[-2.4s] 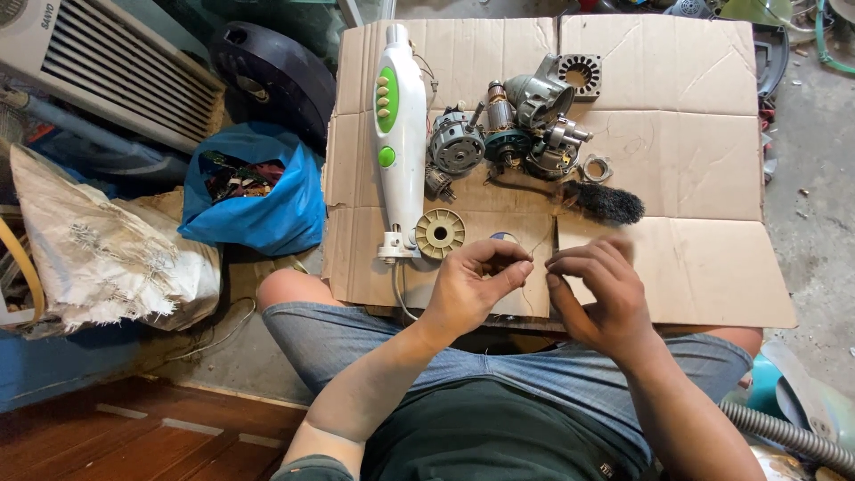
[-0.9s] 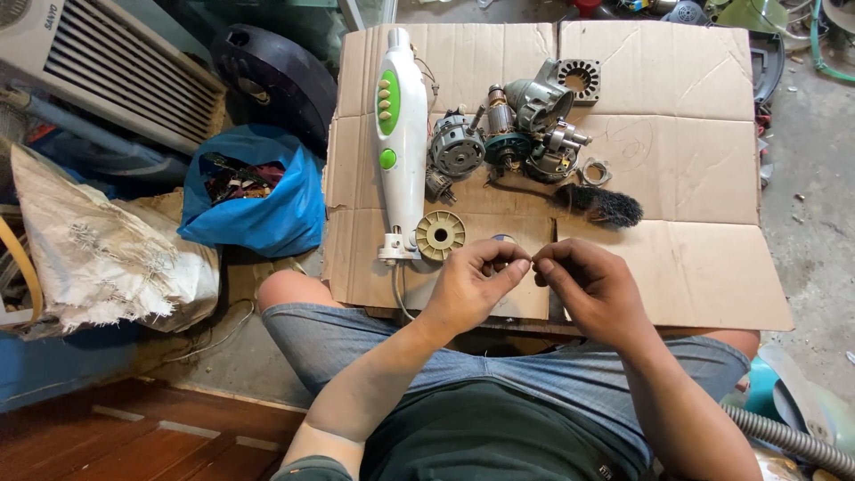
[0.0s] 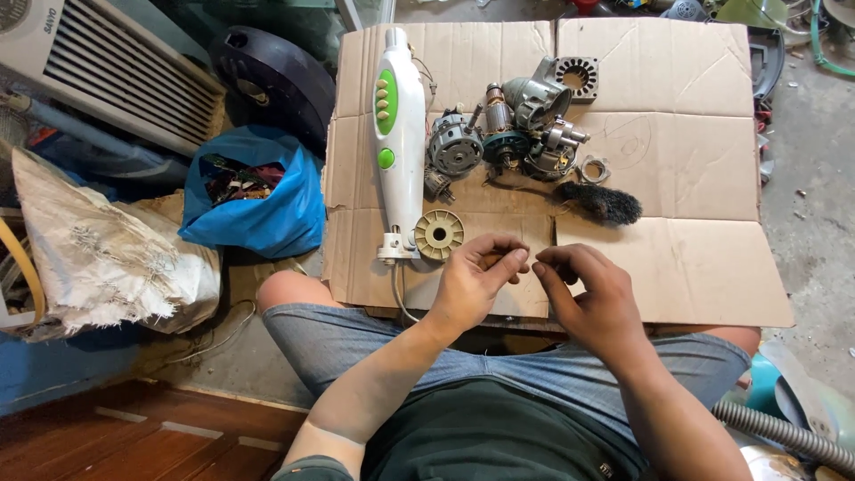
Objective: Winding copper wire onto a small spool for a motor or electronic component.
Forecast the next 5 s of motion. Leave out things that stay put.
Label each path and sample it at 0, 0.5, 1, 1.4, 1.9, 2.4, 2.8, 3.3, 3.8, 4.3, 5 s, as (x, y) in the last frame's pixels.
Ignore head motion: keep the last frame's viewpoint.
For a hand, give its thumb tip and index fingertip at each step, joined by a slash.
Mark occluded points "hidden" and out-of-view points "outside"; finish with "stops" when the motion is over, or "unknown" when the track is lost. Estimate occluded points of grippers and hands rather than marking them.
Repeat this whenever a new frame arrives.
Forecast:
thin copper wire strand: (532, 259) (534, 259) (529, 255) (529, 259) (528, 256) (535, 256) (528, 262) (526, 262) (523, 259) (518, 261) (509, 260)
left hand: (522, 252)/(524, 248) (526, 260)/(523, 251) (529, 259)/(526, 254) (528, 258)/(527, 257) (524, 256)/(530, 251) (538, 266)/(529, 255) (524, 267)/(523, 264) (528, 272)/(521, 255) (523, 264)/(525, 250) (515, 268)/(501, 249) (494, 255)/(495, 244)
right hand: (536, 264)/(538, 257) (536, 260)/(539, 261) (536, 257)/(531, 255) (548, 255)/(540, 266) (532, 261)/(536, 254) (531, 258)/(537, 257) (532, 260)/(533, 260) (526, 263)/(529, 262) (532, 263)/(529, 258) (523, 266)/(523, 266) (527, 265)/(526, 270)

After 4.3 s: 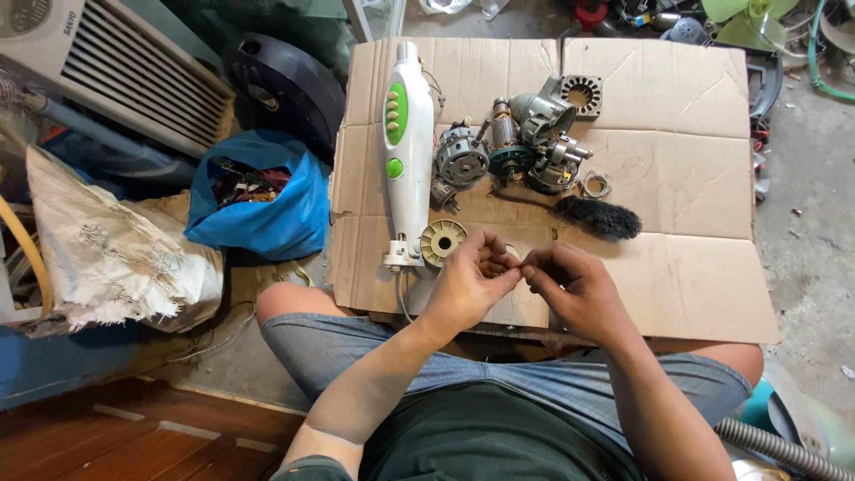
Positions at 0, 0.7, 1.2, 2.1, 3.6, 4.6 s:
thin copper wire strand: (521, 266) (512, 265) (531, 247) (548, 229) (531, 246) (548, 237)
left hand: (517, 273)/(504, 254) (498, 259)/(499, 249) (523, 259)/(527, 249) (510, 218)/(508, 212) (533, 256)/(534, 242) (530, 244)/(525, 235)
right hand: (525, 271)/(526, 271) (530, 271)/(528, 275) (538, 247)/(535, 244) (579, 225)/(570, 204) (535, 252)/(564, 223) (580, 224)/(579, 199)

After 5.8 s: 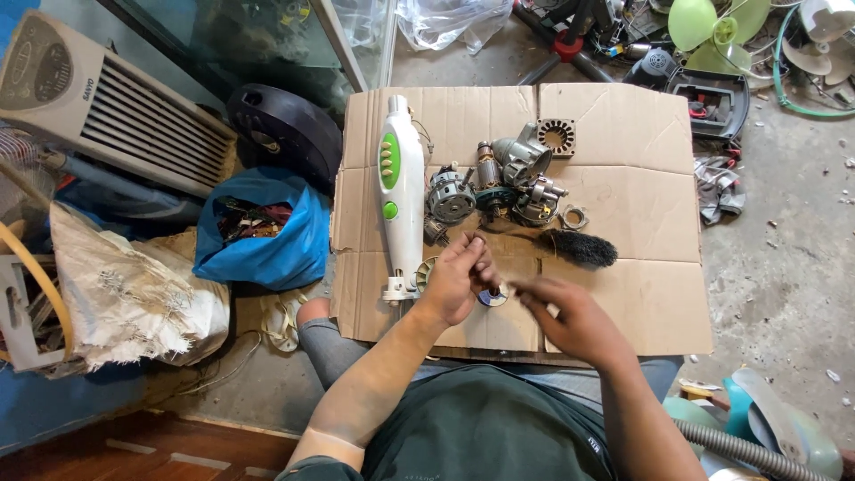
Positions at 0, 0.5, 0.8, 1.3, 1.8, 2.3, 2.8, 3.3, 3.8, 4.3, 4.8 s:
thin copper wire strand: (504, 278) (554, 205) (533, 169) hidden hidden hidden (488, 212) (499, 228) (522, 229) (535, 241) (534, 237)
left hand: (477, 240)/(482, 240) (475, 208)/(485, 205) (434, 168)/(438, 164) (384, 173)/(386, 168) (376, 187)/(380, 185) (410, 191)/(415, 189) (417, 205)/(420, 201) (438, 226)/(439, 218) (430, 214)/(428, 203) (466, 258)/(468, 221) (453, 235)/(452, 220)
right hand: (524, 298)/(509, 291) (632, 167)/(642, 156) (640, 165)/(612, 186) (806, 63)/(741, 73) unknown

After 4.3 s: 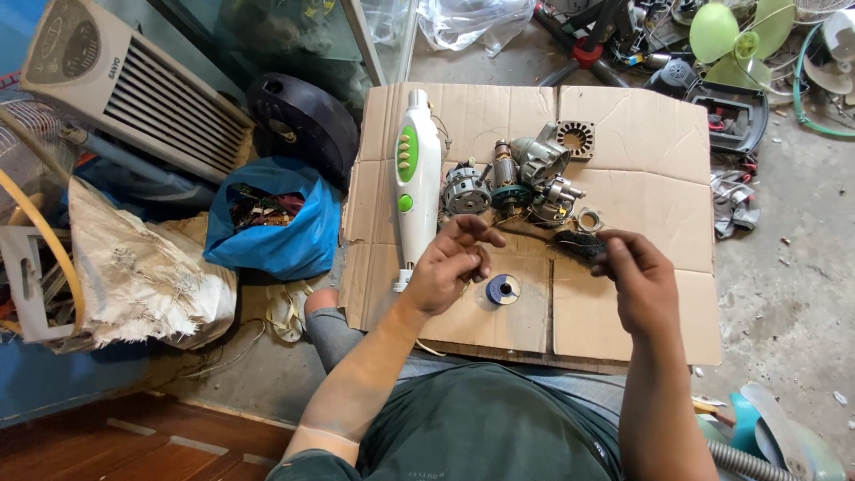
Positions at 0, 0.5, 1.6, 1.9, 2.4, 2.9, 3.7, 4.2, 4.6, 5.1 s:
small blue spool of copper wire: (502, 290) (502, 290) (502, 290) (502, 290) (502, 290) (502, 290) (502, 290) (509, 303) (515, 316) (513, 307)
thin copper wire strand: (545, 246) (545, 242) (575, 242) (574, 247) (580, 247) (582, 248) (549, 231) (599, 246) (592, 249) (544, 259)
left hand: (475, 259)/(479, 223) (463, 236)/(463, 221) (456, 224)/(454, 203) (449, 220)/(446, 201) (443, 210)/(438, 197) (436, 201)/(430, 191) (555, 171)/(550, 146) (510, 299)/(520, 265) (524, 306)/(526, 301) (515, 286)/(513, 286)
right hand: (615, 241)/(605, 231) (640, 241)/(626, 231) (695, 237)/(680, 247) (682, 240)/(668, 241) (710, 229)/(760, 212) (681, 227)/(680, 241) (560, 237)/(544, 246) (678, 187)/(638, 216) (658, 185)/(644, 196) (570, 266)/(531, 237)

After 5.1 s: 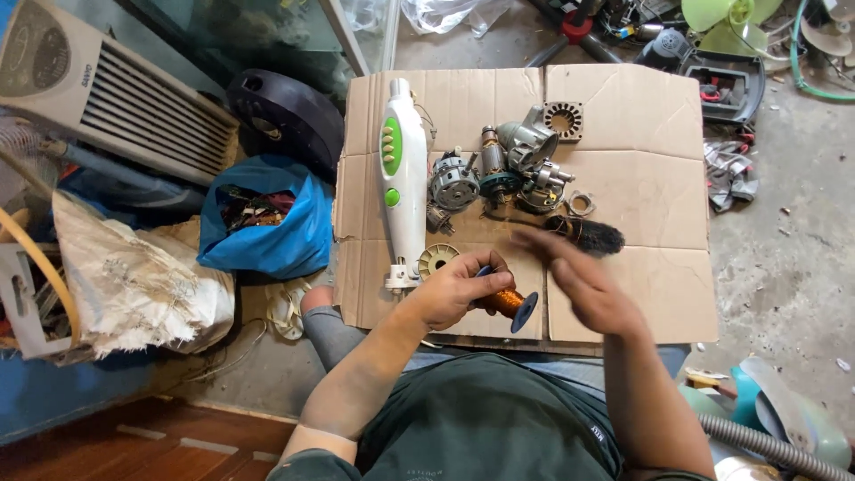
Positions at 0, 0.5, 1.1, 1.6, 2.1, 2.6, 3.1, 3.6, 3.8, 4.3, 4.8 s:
small blue spool of copper wire: (506, 301) (488, 255) (500, 300) (489, 268) (491, 282) (496, 301) (492, 329) (482, 360) (490, 360) (474, 369) (433, 319)
thin copper wire strand: (534, 251) (515, 283) (516, 281) (518, 280) (520, 288) (543, 266) (528, 318) (544, 335) (530, 329) (586, 307) (636, 319)
left hand: (508, 279)/(506, 280) (488, 259)/(471, 243) (496, 282)/(484, 276) (518, 281)/(491, 251) (507, 306)/(504, 271) (520, 317)/(519, 290) (507, 341)/(508, 322) (496, 366)/(503, 353) (502, 367)/(507, 354) (483, 380)/(488, 360) (452, 327)/(444, 301)
right hand: (561, 257)/(520, 229) (513, 294)/(523, 306) (519, 280)/(517, 281) (517, 291)/(515, 296) (522, 289)/(526, 287) (548, 265)/(542, 257) (527, 303)/(531, 279) (575, 299)/(581, 320) (575, 284)/(566, 301) (665, 284)/(662, 269) (668, 275)/(652, 259)

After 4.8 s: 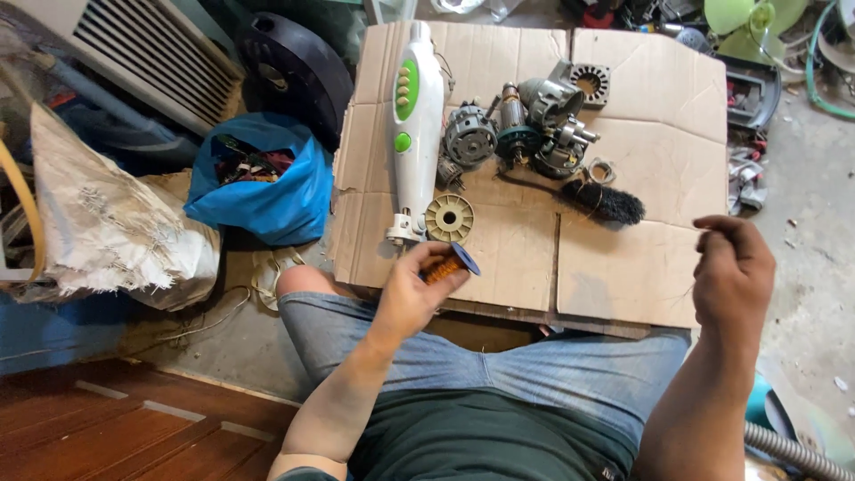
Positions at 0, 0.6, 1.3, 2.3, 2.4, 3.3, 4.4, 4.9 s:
small blue spool of copper wire: (446, 266) (484, 297) (517, 342) (476, 297) (472, 295) (472, 287) (467, 287) (473, 294)
thin copper wire strand: (675, 291) (525, 297) (542, 290) (524, 301) (524, 308) (526, 305) (528, 302) (534, 309)
left hand: (465, 281)/(457, 252) (483, 300)/(478, 278) (517, 345)/(526, 324) (512, 320)/(503, 292) (519, 315)/(503, 299) (533, 299)/(517, 289) (529, 290)/(498, 290) (537, 301)/(500, 299)
right hand: (719, 241)/(701, 223) (520, 303)/(517, 278) (547, 279)/(543, 283) (535, 298)/(524, 298) (535, 300)/(522, 299) (531, 301)/(546, 280) (539, 298)/(527, 299) (545, 304)/(534, 315)

